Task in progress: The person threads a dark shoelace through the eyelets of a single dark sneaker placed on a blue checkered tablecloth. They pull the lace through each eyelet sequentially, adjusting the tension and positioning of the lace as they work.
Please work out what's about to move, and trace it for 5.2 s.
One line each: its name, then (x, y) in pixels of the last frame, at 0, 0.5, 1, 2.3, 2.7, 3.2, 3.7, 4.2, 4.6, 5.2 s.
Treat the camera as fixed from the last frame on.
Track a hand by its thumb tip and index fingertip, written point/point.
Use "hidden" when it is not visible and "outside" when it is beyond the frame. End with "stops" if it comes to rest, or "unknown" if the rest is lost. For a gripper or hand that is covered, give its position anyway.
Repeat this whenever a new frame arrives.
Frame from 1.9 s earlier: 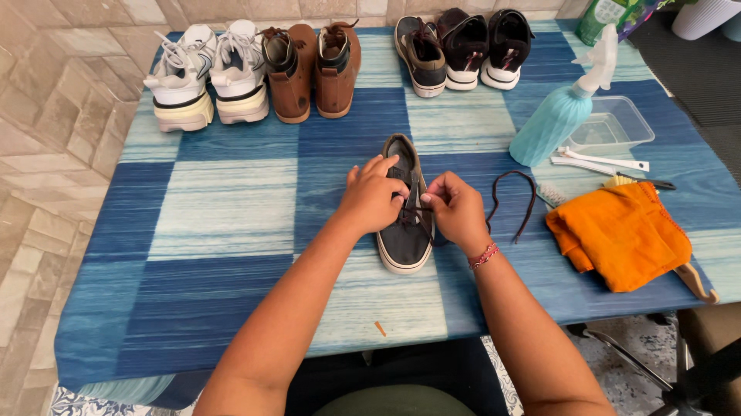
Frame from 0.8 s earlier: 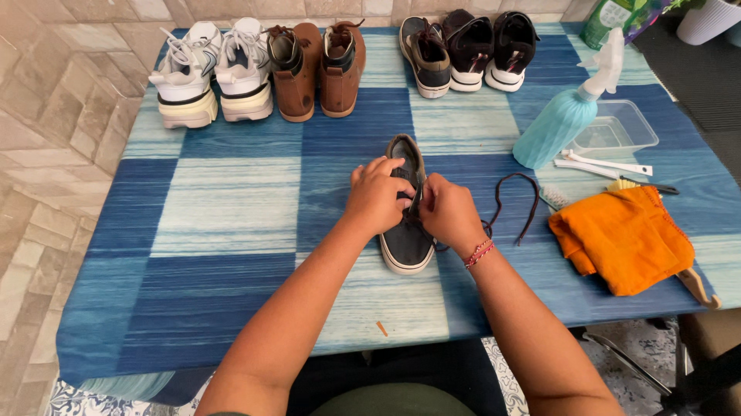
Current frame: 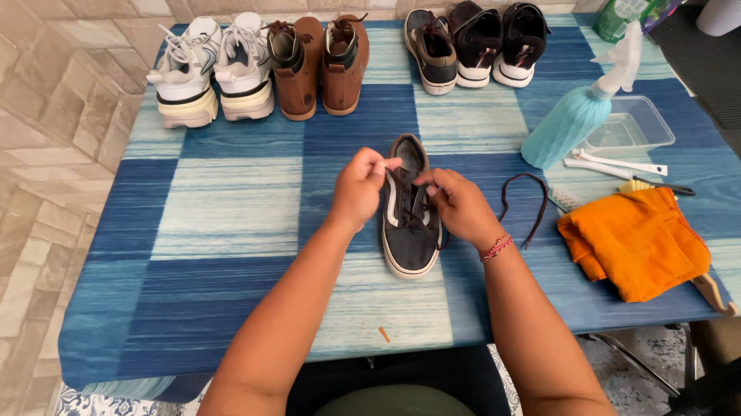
dark shoelace: (410, 206) (408, 214) (407, 203) (409, 212) (405, 202) (411, 214) (405, 209) (427, 211) (446, 213) (464, 221)
left hand: (379, 163)/(383, 166) (399, 214)/(391, 203) (378, 181)/(378, 186) (401, 207)/(390, 201) (363, 177)/(367, 183) (403, 214)/(392, 201) (393, 202)/(380, 203) (410, 176)/(400, 162) (420, 136)/(402, 116) (408, 169)/(401, 132)
right hand: (430, 188)/(417, 180) (431, 196)/(417, 184) (432, 190)/(419, 182) (433, 188)/(418, 183) (433, 188)/(419, 184) (432, 190)/(420, 186) (431, 199)/(427, 189) (457, 226)/(449, 207) (501, 211)/(490, 194) (525, 197)/(536, 183)

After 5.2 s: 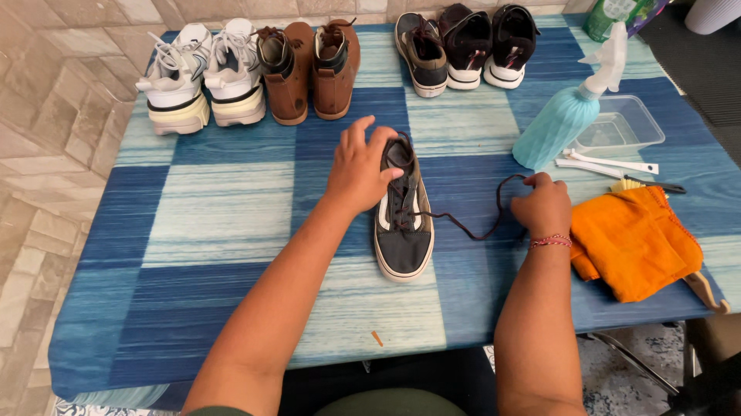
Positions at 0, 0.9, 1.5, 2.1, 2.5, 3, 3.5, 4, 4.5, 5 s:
dark sneaker with white stripe: (403, 211) (390, 228) (388, 232) (387, 233) (388, 239) (388, 239) (383, 241) stops
dark shoelace: (457, 224) (446, 246) (423, 232) (435, 242) (434, 219) (441, 221) (440, 226) (441, 220) (399, 241) (395, 242)
left hand: (398, 174)/(390, 137) (377, 208)/(372, 206) (381, 215)/(379, 214) (378, 220)/(374, 216) (384, 226)/(378, 226) (381, 226)/(379, 225) (371, 244)/(380, 231) (373, 229)/(380, 229) (382, 215)/(380, 223) (374, 228)/(369, 233)
right hand: (518, 199)/(528, 185) (469, 219)/(456, 199) (444, 265)/(427, 254) (446, 257)/(447, 255) (393, 247)/(397, 245) (388, 244)/(396, 243) (383, 252)/(389, 246) (379, 248)/(388, 242) (415, 246)/(410, 239) (412, 248)/(406, 246)

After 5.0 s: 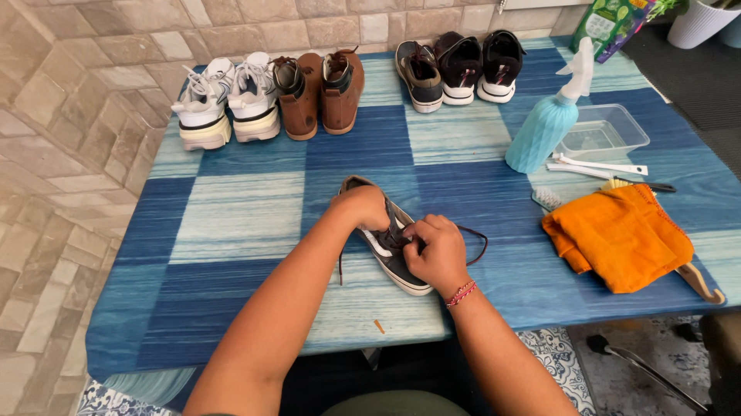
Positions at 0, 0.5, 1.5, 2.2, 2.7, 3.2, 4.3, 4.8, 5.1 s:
dark shoelace: (397, 236) (395, 236) (388, 220) (393, 176) (389, 217) (391, 197) (401, 188) (395, 197) (395, 196)
left hand: (378, 222)/(374, 227) (376, 223)/(377, 219) (391, 166)/(375, 171) (383, 213)/(382, 207) (383, 213)/(377, 214) (377, 213)/(374, 214) stops
right hand: (414, 241)/(408, 239) (412, 244)/(405, 241) (383, 197)/(388, 202) (444, 96)/(431, 102) (392, 216)/(391, 202) (409, 168)/(421, 176) (411, 164)/(414, 167) (394, 192)/(397, 186) (398, 183)/(399, 180)

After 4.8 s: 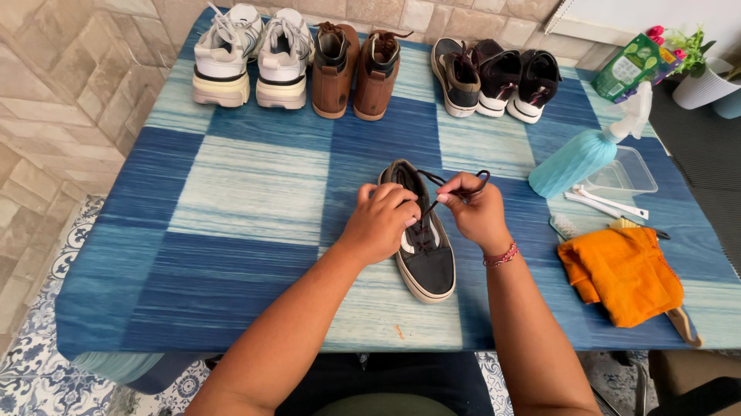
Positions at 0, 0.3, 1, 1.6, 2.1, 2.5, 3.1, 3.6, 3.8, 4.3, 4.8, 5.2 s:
dark sneaker with white stripe: (421, 235) (422, 234) (428, 236) (357, 277) (399, 247) (420, 237) (416, 238) (411, 235) stops
dark shoelace: (437, 202) (437, 201) (431, 207) (357, 249) (398, 226) (421, 222) (418, 218) (412, 218) stops
left hand: (416, 219)/(412, 218) (415, 219)/(412, 219) (423, 229)/(415, 218) (352, 272)/(332, 260) (384, 218)/(381, 213) (356, 169)/(342, 183) (336, 169)/(332, 174) (402, 218)/(392, 190) (399, 215)/(390, 190) (368, 197)/(366, 178) (379, 196)/(377, 187) (377, 200)/(374, 183)
right hand: (437, 197)/(441, 191) (442, 188)/(445, 185) (430, 204)/(435, 197) (352, 260)/(361, 245) (406, 224)/(409, 211) (449, 215)/(446, 201) (496, 208)/(492, 212) (421, 215)/(437, 188) (418, 215)/(432, 186) (452, 212)/(446, 195) (451, 209)/(447, 204) (451, 218)/(450, 210)

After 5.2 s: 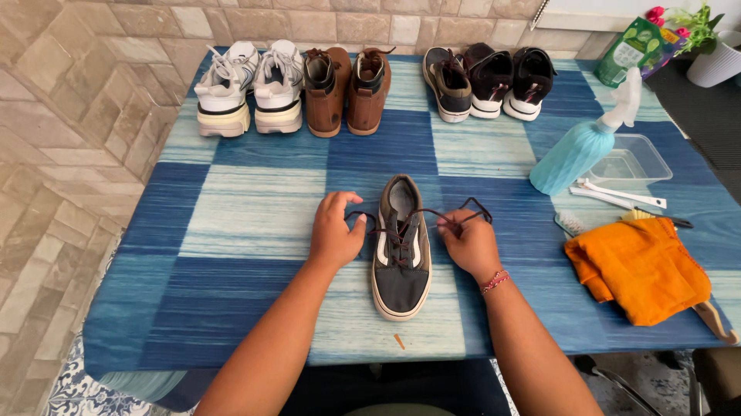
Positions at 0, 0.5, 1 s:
dark shoelace: (401, 231) (403, 229) (410, 217)
left hand: (364, 218)/(359, 202) (394, 234)/(385, 229) (401, 237)/(399, 228)
right hand: (442, 229)/(441, 222) (439, 236)/(439, 228) (445, 236)/(448, 237)

